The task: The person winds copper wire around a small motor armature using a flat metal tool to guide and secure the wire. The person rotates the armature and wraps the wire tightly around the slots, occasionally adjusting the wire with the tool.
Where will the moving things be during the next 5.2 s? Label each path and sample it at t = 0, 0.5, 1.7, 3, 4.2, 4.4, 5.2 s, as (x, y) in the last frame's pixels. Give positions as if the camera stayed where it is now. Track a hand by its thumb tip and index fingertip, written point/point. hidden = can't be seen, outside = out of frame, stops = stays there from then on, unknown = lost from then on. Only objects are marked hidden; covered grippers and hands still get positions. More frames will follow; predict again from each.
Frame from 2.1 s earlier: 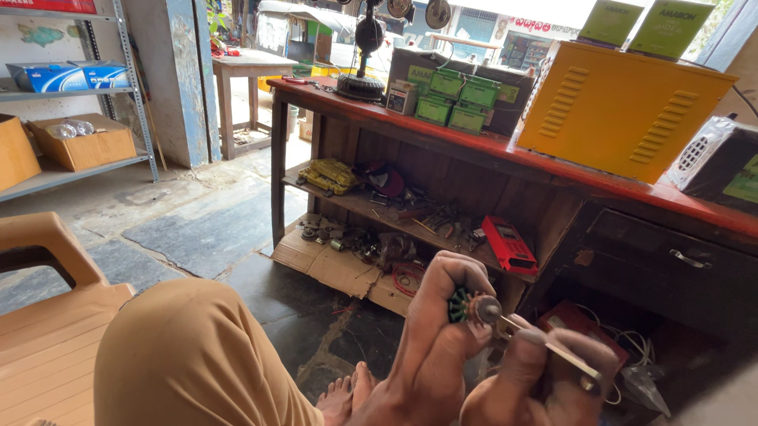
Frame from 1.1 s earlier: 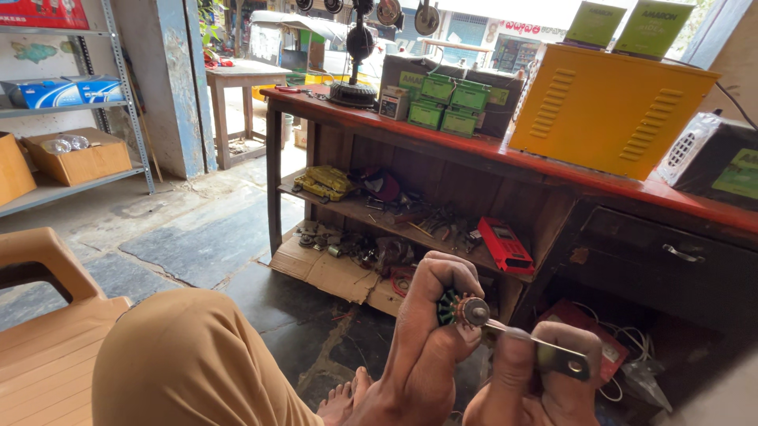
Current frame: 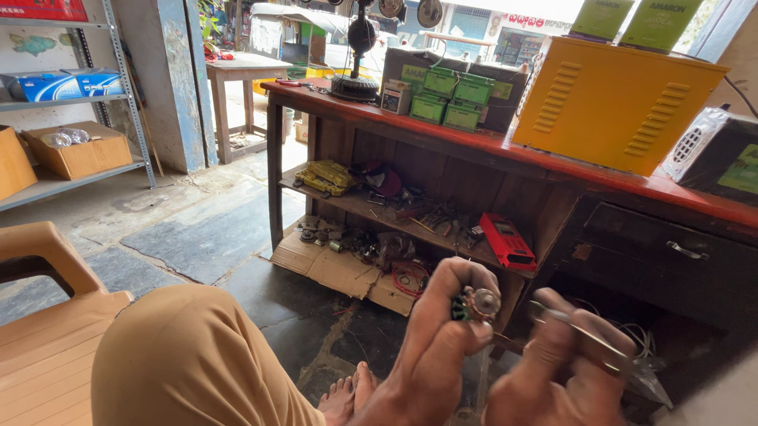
small motor armature: (476, 305) (431, 274) (430, 295) (436, 295) (427, 288) (437, 296) (455, 314)
flat metal strip tool with holes: (580, 337) (504, 335) (469, 326) (467, 329) (507, 364) (510, 359) (536, 365)
left hand: (475, 331)/(487, 295) (437, 288)/(440, 260) (425, 308)/(445, 283) (432, 313)/(453, 287) (422, 305)/(440, 275) (434, 313)/(451, 283) (450, 338)/(470, 306)
right hand: (558, 324)/(552, 316) (498, 337)/(504, 326) (476, 334)/(492, 320) (472, 340)/(485, 330) (497, 344)/(503, 331) (497, 351)/(519, 334) (509, 336)/(501, 351)

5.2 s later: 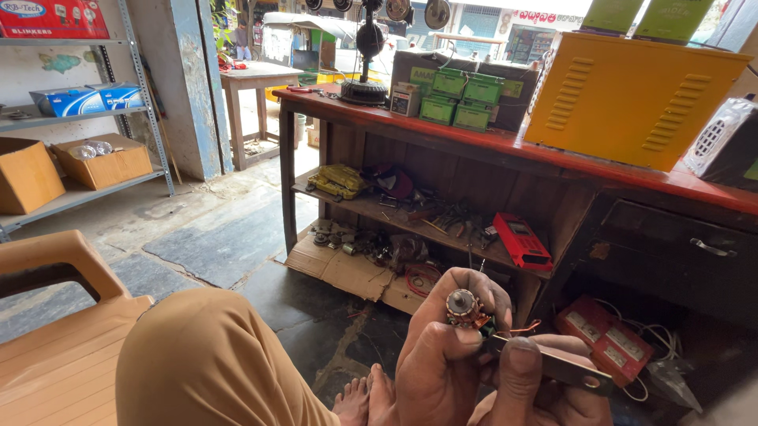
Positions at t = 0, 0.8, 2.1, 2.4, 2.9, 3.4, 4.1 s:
small motor armature: (468, 314) (476, 306) (473, 298) (477, 306) (473, 299) (497, 316) (499, 319)
flat metal strip tool with holes: (553, 364) (556, 363) (588, 369) (548, 385) (521, 392) (540, 416) (504, 425)
left hand: (463, 337)/(484, 305) (469, 324)/(494, 301) (468, 320)/(484, 283) (472, 330)/(486, 284) (464, 316)/(487, 289) (486, 344)/(503, 321) (493, 334)/(501, 305)
right hand: (524, 336)/(517, 351) (542, 336)/(522, 354) (569, 355)/(541, 325) (521, 347)/(522, 323) (502, 331)/(510, 324) (531, 330)/(548, 337) (552, 349)/(536, 342)

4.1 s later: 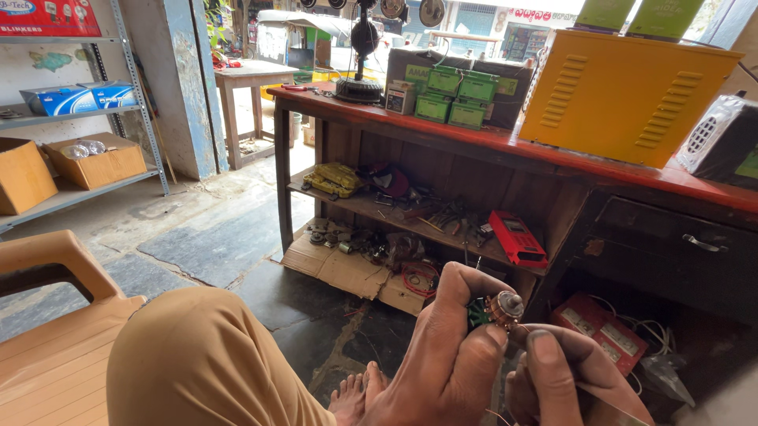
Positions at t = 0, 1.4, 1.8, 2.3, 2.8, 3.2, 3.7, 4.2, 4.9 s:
small motor armature: (495, 311) (470, 302) (468, 304) (463, 314) (471, 305) (470, 313) (442, 316) (465, 314) (478, 296)
flat metal strip tool with holes: (501, 418) hidden hidden hidden hidden (579, 409) (574, 402) (568, 388) (595, 391)
left hand: (489, 327)/(497, 297) (443, 322)/(470, 290) (443, 328)/(466, 313) (446, 333)/(476, 304) (456, 328)/(480, 289) (451, 305)/(491, 297) (442, 275)/(452, 303) (459, 288)/(474, 297) (455, 267)/(488, 263)
right hand: (548, 341)/(532, 334) (470, 362)/(476, 336) (483, 360)/(493, 325) (495, 353)/(507, 345) (493, 344)/(497, 334) (557, 327)/(525, 319) (528, 324)/(515, 315) (507, 328)/(520, 316) (518, 305)/(530, 291)

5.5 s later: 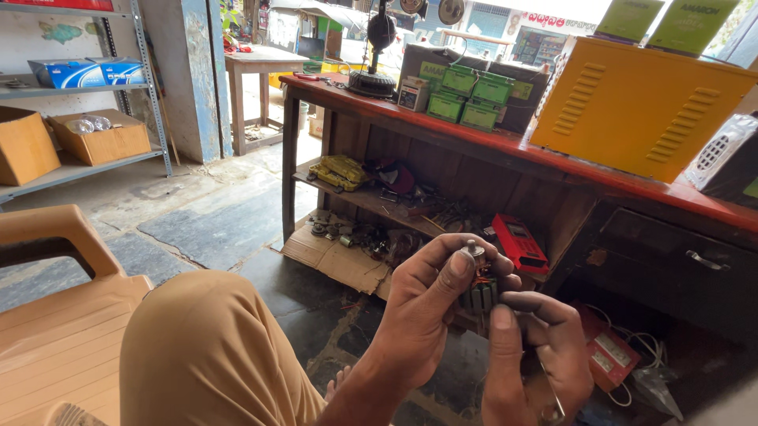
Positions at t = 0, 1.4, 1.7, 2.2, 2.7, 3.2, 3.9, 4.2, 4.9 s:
small motor armature: (480, 284) (439, 258) (439, 256) (448, 257) (443, 257) (402, 243) (445, 254) (460, 270) (493, 306)
flat metal strip tool with holes: (551, 393) (607, 394) (618, 385) (596, 360) (537, 343) (453, 358) (498, 383) (527, 376) (562, 373)
left hand: (461, 251)/(491, 250) (426, 249)/(451, 219) (427, 249)/(452, 219) (442, 251)/(460, 227) (402, 225)/(454, 224) (384, 239)/(401, 210) (433, 242)/(456, 226) (458, 263)/(471, 237) (508, 303)/(508, 290)
right hand: (503, 309)/(514, 298) (570, 319)/(572, 292) (631, 330)/(524, 341) (603, 311)/(556, 276) (532, 311)/(523, 271) (440, 307)/(447, 279) (475, 325)/(476, 306) (491, 323)/(488, 309) (526, 312)/(529, 310)

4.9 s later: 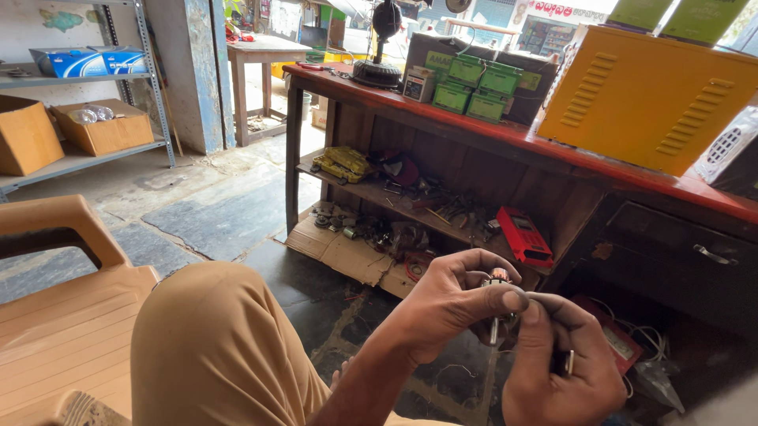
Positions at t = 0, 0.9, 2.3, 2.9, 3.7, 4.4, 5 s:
small motor armature: (500, 296) (508, 318) (518, 322) (522, 322) (517, 320) (513, 304) (521, 326)
flat metal strip tool with holes: (568, 362) (557, 360) (566, 366) (570, 358) (576, 360) (582, 372) (593, 389)
left hand: (516, 293)/(515, 280) (513, 285)/(523, 296) (521, 291)/(533, 303) (525, 288)/(535, 306) (522, 286)/(536, 298) (520, 352)/(545, 252) (518, 369)/(553, 296)
right hand: (534, 302)/(536, 300) (537, 298)/(543, 299) (554, 304)/(564, 306) (558, 300)/(562, 302) (550, 297)/(557, 299) (538, 319)/(557, 320) (548, 337)/(572, 326)

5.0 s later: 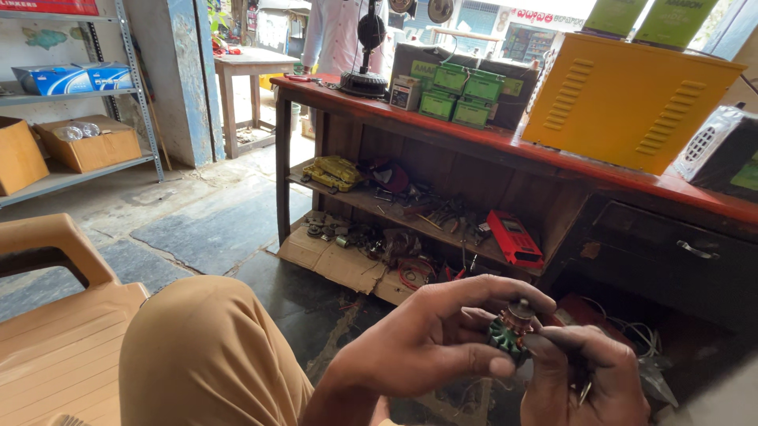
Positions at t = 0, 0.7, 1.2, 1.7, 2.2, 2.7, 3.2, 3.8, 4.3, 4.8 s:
small motor armature: (510, 330) (501, 318) (492, 325) (485, 318) (481, 309) (480, 311) (477, 295) (469, 251) (449, 232) (445, 225)
flat metal strip tool with holes: (584, 391) (600, 386) (598, 398) (576, 368) (560, 350) (558, 352) (555, 347) (533, 336) hidden hidden
left hand: (509, 374)/(541, 299) (491, 352)/(523, 296) (472, 350)/(514, 300) (478, 357)/(506, 308) (474, 345)/(498, 295) (470, 347)/(493, 297) (464, 319)/(493, 262) (450, 248)/(476, 224) (443, 223)/(449, 194) (452, 222)/(451, 193)
right hand: (538, 340)/(562, 328) (573, 339)/(578, 332) (545, 349)/(563, 345) (533, 325)/(539, 314) (516, 317)/(521, 303) (516, 316)/(520, 302) (510, 310)/(514, 299) (497, 294)/(492, 281) (462, 262)/(461, 251) (455, 247)/(453, 235)

